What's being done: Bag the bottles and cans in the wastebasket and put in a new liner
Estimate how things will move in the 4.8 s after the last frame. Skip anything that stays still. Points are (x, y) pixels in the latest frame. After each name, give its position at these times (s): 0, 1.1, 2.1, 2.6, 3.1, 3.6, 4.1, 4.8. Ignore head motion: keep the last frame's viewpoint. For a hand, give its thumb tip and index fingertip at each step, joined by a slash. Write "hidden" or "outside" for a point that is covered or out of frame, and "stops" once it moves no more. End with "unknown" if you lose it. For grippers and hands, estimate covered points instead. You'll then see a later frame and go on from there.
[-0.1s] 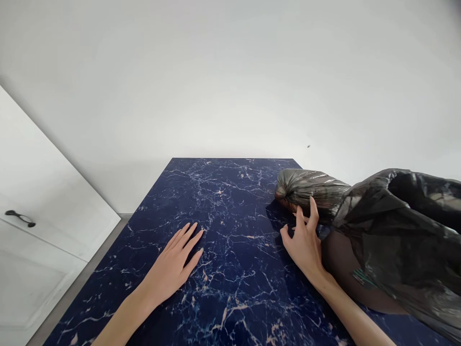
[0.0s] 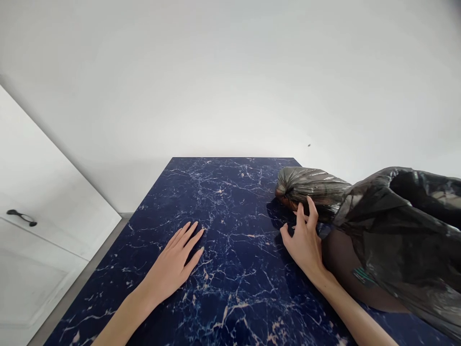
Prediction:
black plastic trash bag: (310, 191) (272, 205) (228, 215) (231, 214) (235, 217) (233, 221) (236, 224) (230, 231)
left hand: (201, 253)/(205, 229) (201, 254)/(205, 229) (207, 263)/(216, 259) (209, 261)/(216, 241) (203, 257)/(214, 248) (214, 269)/(235, 261) (214, 260)/(222, 248) (216, 264)/(218, 249)
right hand: (285, 222)/(295, 202) (271, 239)/(268, 218) (281, 231)/(271, 219) (264, 238)/(254, 245) (256, 249)/(248, 241) (247, 259)/(241, 253) (249, 255)/(248, 256) (236, 268)/(228, 257)

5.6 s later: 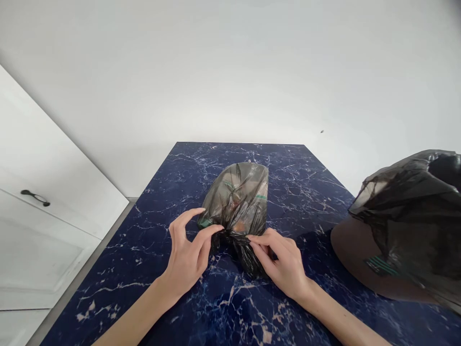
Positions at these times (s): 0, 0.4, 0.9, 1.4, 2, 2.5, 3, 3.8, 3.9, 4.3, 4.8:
black plastic trash bag: (237, 209) (234, 206) (238, 205) (236, 205) (228, 202) (231, 206) (233, 211) (213, 201) (210, 202) (217, 211) (211, 221)
left hand: (206, 233)/(221, 229) (192, 220)/(202, 216) (215, 231)/(211, 229) (204, 223)/(199, 227) (190, 217)/(184, 221) (213, 231)/(215, 234) (204, 232)/(208, 238) unknown
right hand: (253, 242)/(248, 242) (257, 238)/(252, 240) (251, 241)/(247, 230) (258, 236)/(258, 238) (267, 229)/(267, 231) (266, 238)/(270, 237) (239, 266)/(238, 246) (259, 233)/(261, 242) (259, 234)/(261, 238) (231, 292)/(224, 251) (238, 275)/(228, 263)

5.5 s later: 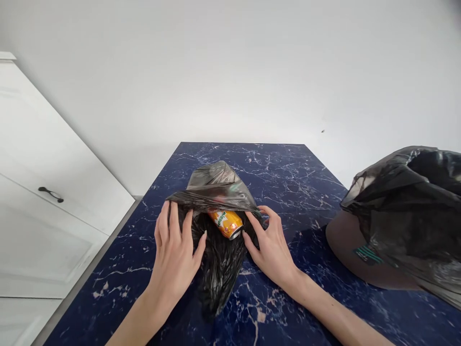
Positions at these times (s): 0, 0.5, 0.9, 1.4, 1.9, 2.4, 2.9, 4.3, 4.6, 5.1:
black plastic trash bag: (218, 211) (220, 209) (217, 218) (227, 223) (220, 219) stops
clear water bottle with teal cap: hidden hidden hidden hidden hidden hidden (182, 208) (187, 210) (182, 206) (157, 209)
left hand: (203, 233)/(199, 212) (229, 247)/(232, 230) (195, 227)/(191, 204) (194, 225)/(206, 203) (182, 212)/(193, 208) (187, 209)/(182, 200) (188, 208)/(182, 205) (189, 211)/(183, 208) (183, 204)/(176, 204) (144, 202)/(137, 190)
right hand: (248, 232)/(246, 211) (249, 228)/(255, 207) (250, 232)/(252, 229) (250, 238)/(253, 219) stops

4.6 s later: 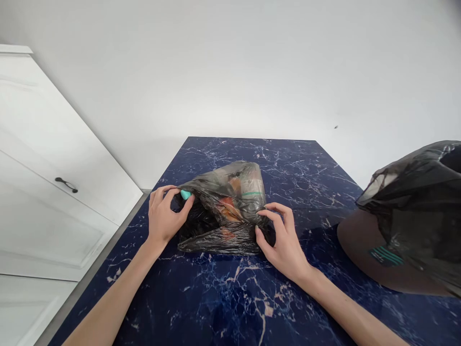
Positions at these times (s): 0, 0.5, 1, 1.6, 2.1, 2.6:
clear water bottle with teal cap: (190, 198) (168, 198) (136, 197) stops
left hand: (191, 196)/(184, 195) (156, 190)/(149, 178) (120, 170)/(111, 166) (133, 201)/(105, 188) (203, 234)/(212, 230) (233, 251)/(232, 217)
right hand: (259, 228)/(258, 214) (259, 227)/(258, 214) (260, 227)/(259, 213) (259, 226)/(264, 213) (253, 244)/(249, 243) (248, 282)/(258, 292)

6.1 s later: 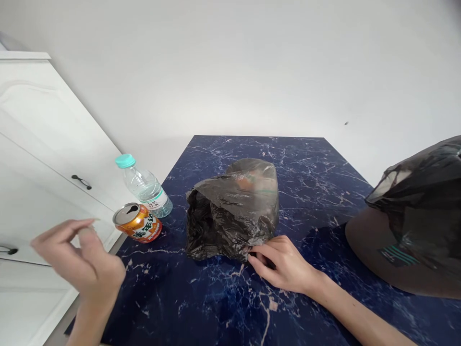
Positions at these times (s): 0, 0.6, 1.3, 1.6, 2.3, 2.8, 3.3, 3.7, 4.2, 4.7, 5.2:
black plastic trash bag: (232, 211) (240, 210) (242, 204) (241, 204) (253, 209) (247, 213) stops
clear water bottle with teal cap: hidden (266, 236) (246, 223) (239, 218) (244, 205) (182, 189) (179, 193) (181, 188) (172, 183) stops
left hand: (87, 231)/(97, 220) (241, 237)/(263, 229) (246, 226)/(250, 215) (238, 223)/(237, 212) (233, 210)/(228, 198) (165, 176)/(150, 166) (175, 174)/(162, 161) (188, 176)/(162, 150) (205, 215)/(211, 199) (210, 218)/(209, 204) (204, 213)/(205, 208)
right hand: (250, 255)/(258, 267) (274, 233)/(276, 243) (275, 225)/(274, 229) (277, 217)/(273, 210) (290, 207)/(287, 197) (307, 197)/(303, 188) (300, 200)/(299, 189) (298, 200)/(296, 190) (295, 201)/(293, 191) (292, 204)/(288, 195) (291, 203)/(288, 196)

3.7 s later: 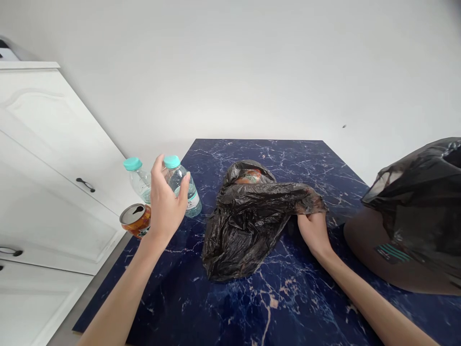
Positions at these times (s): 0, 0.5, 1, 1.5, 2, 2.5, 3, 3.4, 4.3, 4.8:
black plastic trash bag: (247, 217) (249, 217) (247, 217) (247, 216) (257, 215) (259, 215) (259, 215) (272, 227) (271, 247) (271, 247)
clear water bottle with teal cap: (184, 189) (177, 184) stops
orange soda can: hidden hidden hidden hidden hidden hidden hidden (271, 240) (175, 217) (176, 220)
left hand: (192, 178)/(167, 154) (208, 215)/(213, 199) (212, 218)/(211, 204) (206, 212)/(207, 208) (259, 224)/(272, 209) unknown
right hand: (297, 200)/(296, 191) (294, 201)/(292, 192) (292, 204)/(288, 196) (290, 204)/(288, 197) (291, 212)/(301, 188) (291, 215)/(290, 198) (295, 206)/(304, 181) (302, 201)/(307, 187) stops

